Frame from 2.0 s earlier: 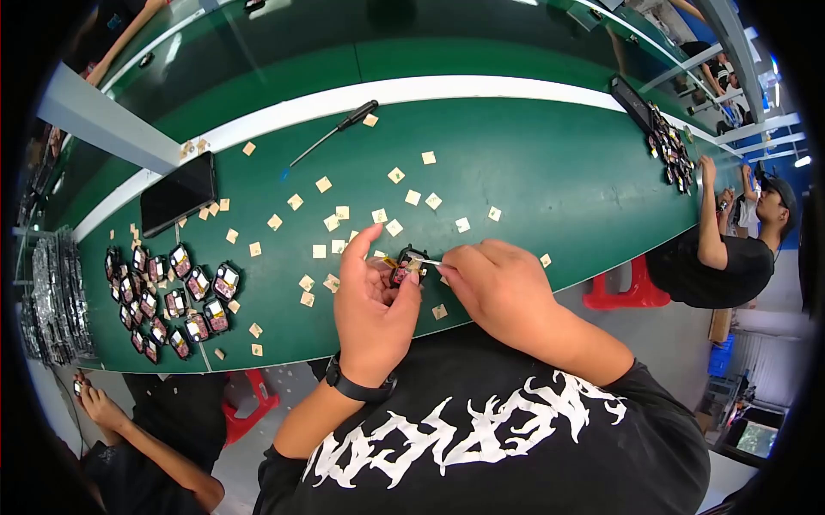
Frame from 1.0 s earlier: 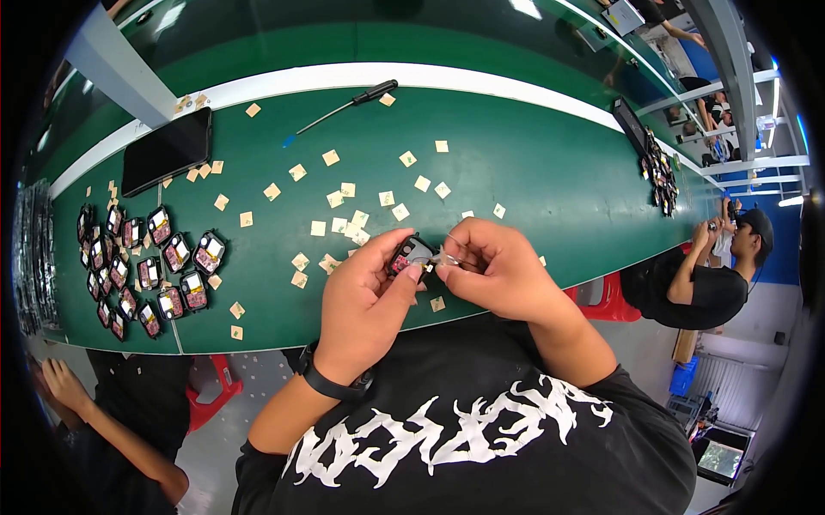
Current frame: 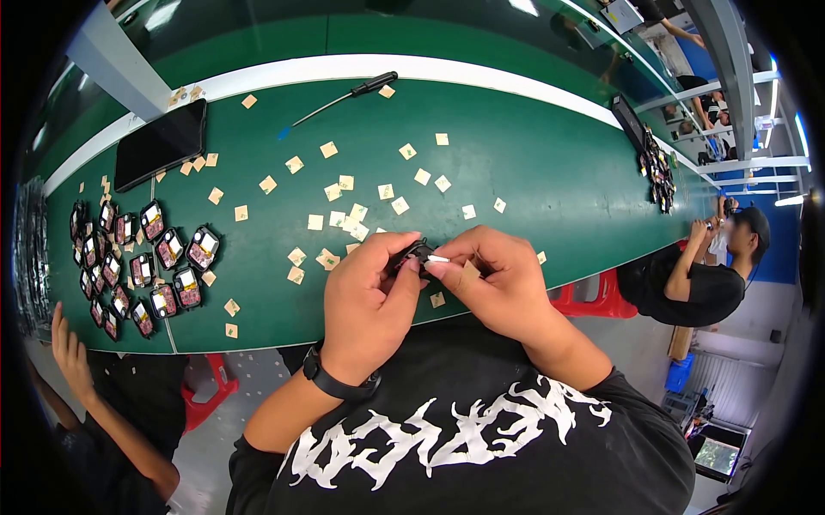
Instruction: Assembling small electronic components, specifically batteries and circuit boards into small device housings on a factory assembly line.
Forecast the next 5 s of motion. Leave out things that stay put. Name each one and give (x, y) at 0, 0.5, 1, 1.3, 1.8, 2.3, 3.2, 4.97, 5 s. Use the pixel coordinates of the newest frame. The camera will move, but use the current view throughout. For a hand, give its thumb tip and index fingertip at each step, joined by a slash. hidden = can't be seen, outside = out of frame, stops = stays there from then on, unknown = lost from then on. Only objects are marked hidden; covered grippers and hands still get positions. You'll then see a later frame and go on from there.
metal tweezers: (474, 265) (472, 263) (451, 223) (466, 241) (462, 239) (454, 242) (519, 307) (494, 347) (493, 349)
black device housing with red circuit board: (412, 257) (409, 255) (409, 259) (413, 263) (414, 267) (410, 268) (478, 302) (472, 330) (472, 331)
tan square of adhesive backing paper: (470, 269) (456, 265) (457, 242) (458, 228) (450, 232) (440, 235) (454, 263) stops
left hand: (413, 263)/(417, 238) (414, 270)/(418, 237) (411, 276)/(417, 235) (415, 276)/(420, 247) (402, 286)/(420, 242) (400, 290)/(416, 245) (452, 321)/(478, 268) (448, 350)/(485, 301) (449, 350)/(485, 301)
right hand: (435, 270)/(441, 260) (430, 268)/(428, 255) (420, 261)/(432, 255) (425, 259)/(442, 264) (428, 261)/(434, 258) (423, 262)/(430, 263) (547, 305)/(554, 292) (526, 347)/(528, 337) (526, 346)/(528, 336)

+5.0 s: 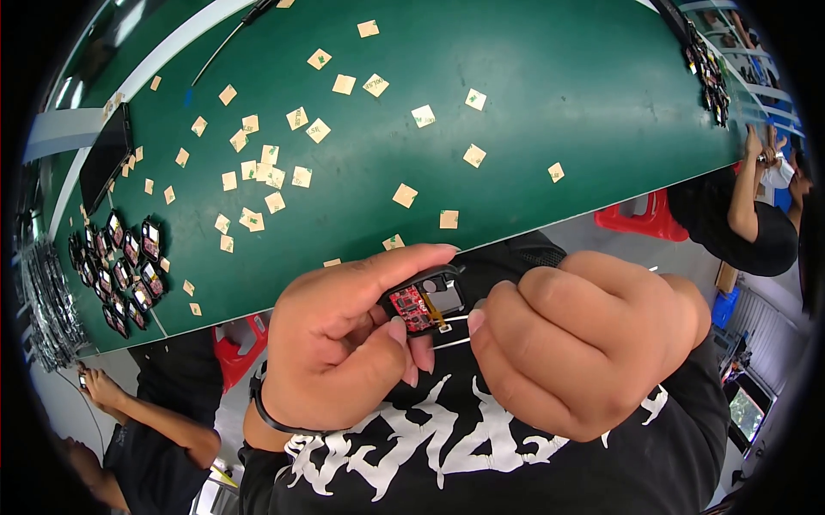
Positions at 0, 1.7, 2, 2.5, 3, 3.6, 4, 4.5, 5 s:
metal tweezers: (455, 330) hidden hidden hidden hidden hidden (374, 291) (352, 187) (353, 195)
black device housing with red circuit board: (424, 301) (153, 288) (143, 318) (102, 309) (94, 241) (81, 231) (72, 223) stops
black device housing with red circuit board: hidden hidden hidden (659, 70) (626, 88) (606, 102) (332, 181) (321, 197) (324, 202)
left hand: (391, 328)/(443, 254) (160, 286)/(146, 268) (139, 320)/(133, 313) (102, 308)/(98, 307) (93, 248)/(85, 244) (69, 213)/(65, 220) (293, 201)/(335, 152) (332, 209)/(322, 154) (329, 216)/(327, 166)
right hand: (512, 323)/(510, 314) (675, 73)/(684, 67) (684, 65)/(687, 63) (669, 89)/(671, 80) (639, 110)/(642, 98) (610, 126)/(617, 111) (398, 223)/(366, 219) (372, 198)/(386, 185) (371, 201)/(382, 192)

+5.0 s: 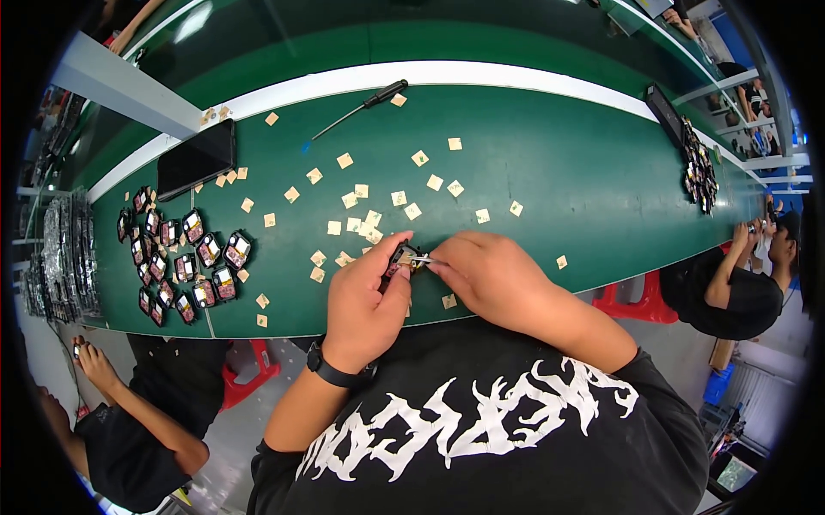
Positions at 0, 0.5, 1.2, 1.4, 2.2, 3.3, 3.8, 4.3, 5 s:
metal tweezers: (427, 260) hidden hidden hidden (441, 242) (425, 282) (462, 268) (474, 272) (584, 357)
black device housing with red circuit board: (402, 261) (396, 260) (403, 261) (404, 259) (408, 255) (391, 265) (395, 270) (407, 274) (154, 269)
tan square of adhesive backing paper: (407, 256) (428, 239) (436, 233) (432, 233) hidden hidden (444, 266) (450, 270) hidden
left hand: (404, 272)/(409, 236) (396, 271)/(406, 232) (401, 270)/(407, 231) (400, 269)/(409, 232) (404, 278)/(409, 232) (387, 280)/(394, 226) (387, 289)/(402, 228) (398, 293)/(412, 234) (154, 274)/(143, 258)
right hand: (440, 267)/(447, 262) (435, 267)/(439, 260) (428, 264)/(433, 265) (432, 265)/(432, 254) (417, 262)/(424, 256) (432, 284)/(393, 253) (449, 269)/(425, 251) (464, 278)/(449, 264) (583, 387)/(565, 373)

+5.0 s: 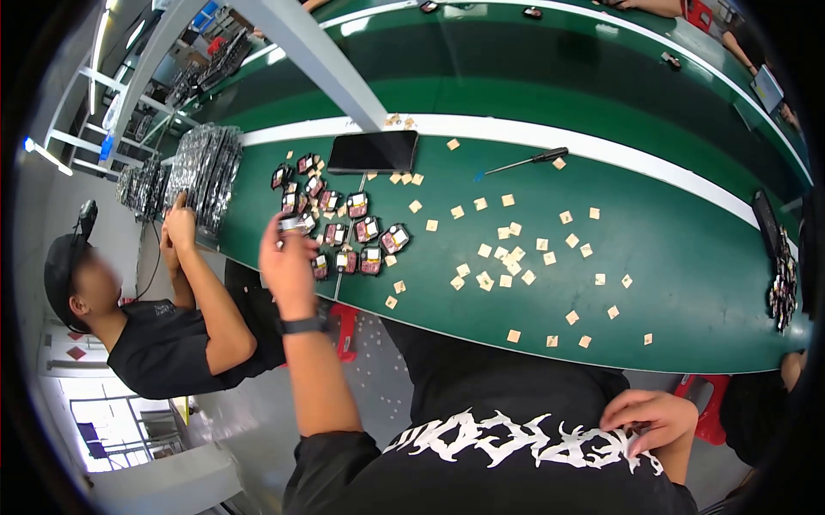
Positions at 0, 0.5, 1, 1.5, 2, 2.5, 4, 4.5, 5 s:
metal tweezers: (634, 426) (732, 317) (762, 294) (624, 328) (610, 308) (588, 304) (618, 327) (623, 303) (617, 308)
black device housing with red circuit board: hidden hidden (773, 293) (649, 276) (581, 292) (584, 296) (589, 308) stops
tan square of adhesive backing paper: hidden hidden hidden hidden (569, 287) (574, 293) (606, 319) (621, 287) (611, 291)
left hand: (293, 230)/(286, 213) (241, 206)/(242, 205) (279, 205)/(267, 201) (595, 299)/(597, 265) (563, 292)/(571, 266) (568, 308)/(575, 272) (570, 316)/(583, 298) (571, 323)/(586, 296) (575, 322)/(588, 292)
right hand: (623, 453)/(614, 436) (722, 309)/(720, 312) (764, 298)/(764, 300) (637, 312)/(640, 287) (604, 309)/(614, 317) (592, 321)/(598, 314) (592, 327)/(595, 323) (584, 315)/(600, 314) (588, 311)/(593, 319)

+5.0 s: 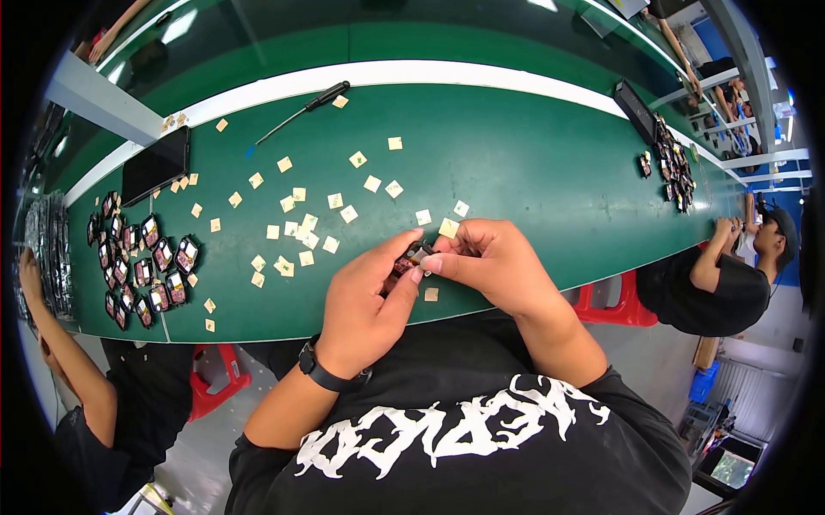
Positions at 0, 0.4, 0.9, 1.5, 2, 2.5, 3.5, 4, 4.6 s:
metal tweezers: (464, 245) (637, 205) hidden hidden hidden hidden (395, 281) (386, 279) (401, 299)
black device housing with red circuit board: (412, 260) (411, 256) (386, 256) (167, 324) (166, 315) (160, 320) stops
black device housing with red circuit board: hidden hidden hidden (649, 169) (642, 180) (383, 285) (373, 285) (369, 283) (363, 281)
tan square of adhesive backing paper: (449, 228) (451, 250) (451, 250) (451, 250) (451, 250) (451, 250) hidden hidden hidden
tan square of adhesive backing paper: hidden hidden hidden hidden hidden hidden (376, 275) (372, 275) (385, 303)
left hand: (415, 276)/(420, 237) (405, 271)/(414, 236) (367, 278)/(374, 230) (168, 328)/(162, 326) (164, 322)/(150, 313) (325, 297)/(351, 253) (376, 291)/(381, 260) (369, 292)/(378, 261) (353, 294)/(377, 258)
right hand: (427, 259)/(438, 265) (619, 189)/(622, 190) (640, 180)/(648, 173) (652, 179)/(653, 169) (641, 200)/(643, 189) (435, 302)/(424, 289) (423, 285)/(425, 280) (404, 286)/(406, 277) (400, 301)/(388, 279)

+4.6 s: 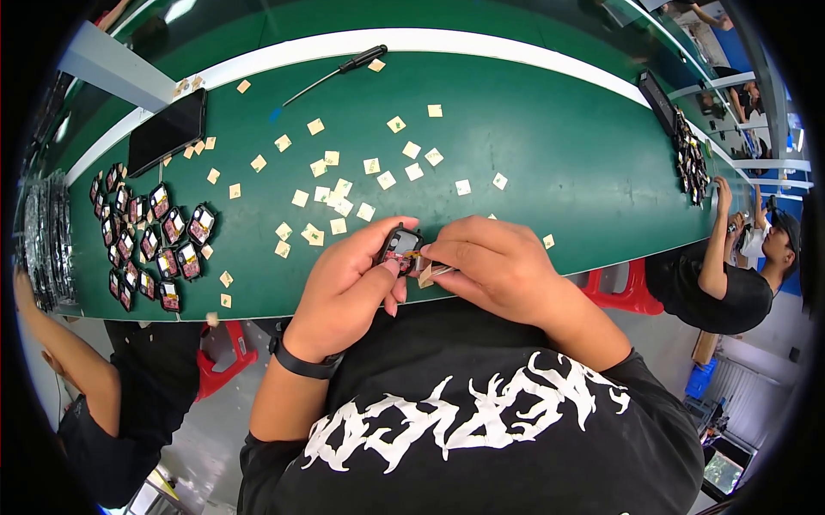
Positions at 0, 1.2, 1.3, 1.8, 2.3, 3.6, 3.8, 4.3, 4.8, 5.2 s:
metal tweezers: (442, 270) (470, 245) (470, 241) (439, 222) hidden hidden hidden hidden hidden (614, 221)
black device housing with red circuit board: (401, 251) (417, 246) (415, 243) (402, 254) (381, 229) (91, 289) (104, 277) hidden hidden hidden
black device housing with red circuit board: hidden hidden hidden hidden hidden hidden hidden (675, 172) (680, 188) (602, 199)
tan square of adhesive backing paper: (425, 274) hidden hidden (425, 209) hidden hidden hidden hidden hidden hidden
left hand: (389, 264)/(415, 227) (408, 260)/(419, 224) (404, 260)/(418, 224) (393, 270)/(420, 230) (375, 239)/(390, 200) (92, 280)/(92, 279) (104, 278)/(100, 277) (74, 267)/(75, 274) (92, 270)/(92, 264) (421, 214)/(450, 202)
right hand: (440, 273)/(431, 249) (431, 255)/(430, 252) (429, 255)/(428, 250) (409, 252)/(416, 242) (416, 245)/(412, 239) (561, 200)/(554, 238) (575, 202)/(561, 222) (668, 182)/(677, 183) (675, 191)/(678, 188) (605, 223)/(607, 209)

